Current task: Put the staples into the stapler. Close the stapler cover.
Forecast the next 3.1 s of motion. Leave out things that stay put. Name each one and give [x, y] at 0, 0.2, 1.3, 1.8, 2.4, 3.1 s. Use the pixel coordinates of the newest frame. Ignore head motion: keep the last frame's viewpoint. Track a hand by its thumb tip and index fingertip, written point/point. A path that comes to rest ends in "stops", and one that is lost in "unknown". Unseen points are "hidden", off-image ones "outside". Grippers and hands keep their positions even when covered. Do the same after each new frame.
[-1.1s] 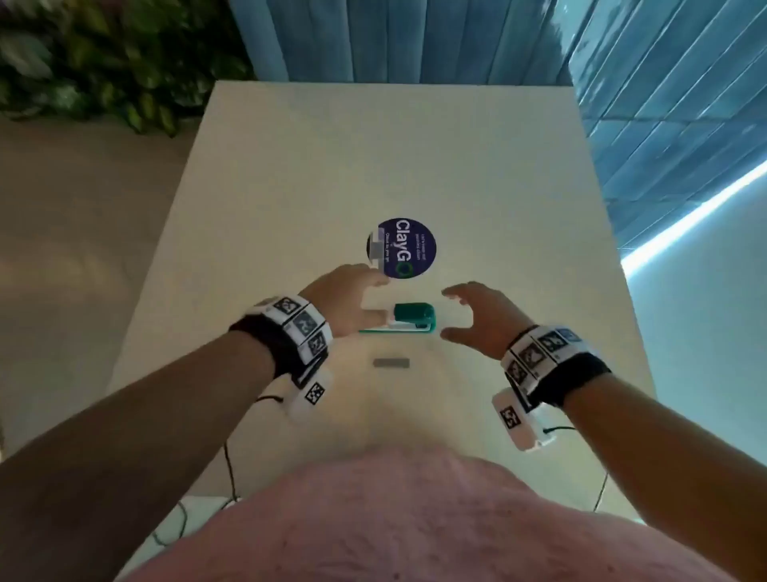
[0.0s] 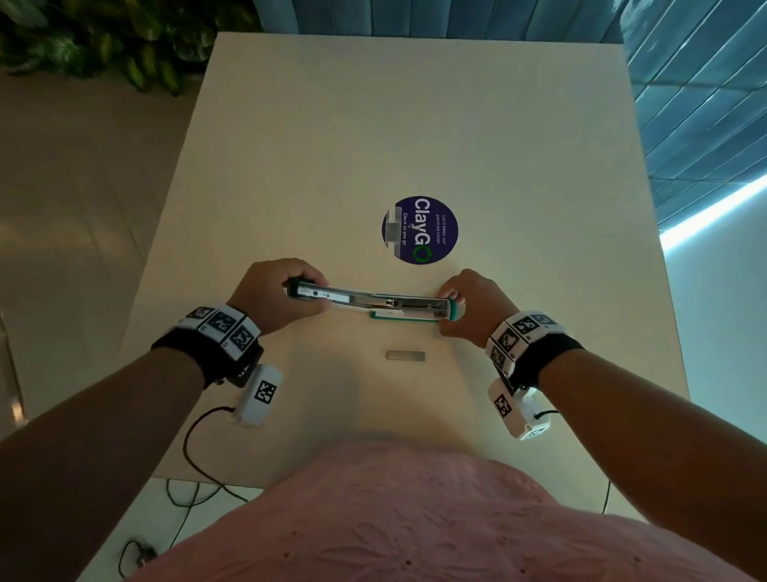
teal and white stapler: [389, 304] [384, 304] [380, 304] [381, 303] [384, 306] [413, 300]
silver strip of staples: [405, 355] [405, 355] [422, 306] [422, 303] hidden hidden
left hand: [326, 305]/[325, 289] [325, 309]/[327, 295] [323, 312]/[332, 297] [323, 313]/[335, 298] [322, 317]/[320, 295] [401, 299]/[406, 272]
right hand: [437, 329]/[439, 301] [438, 329]/[439, 302] [417, 313]/[416, 305] [417, 303]/[414, 302] [433, 330]/[438, 288] [438, 322]/[440, 298]

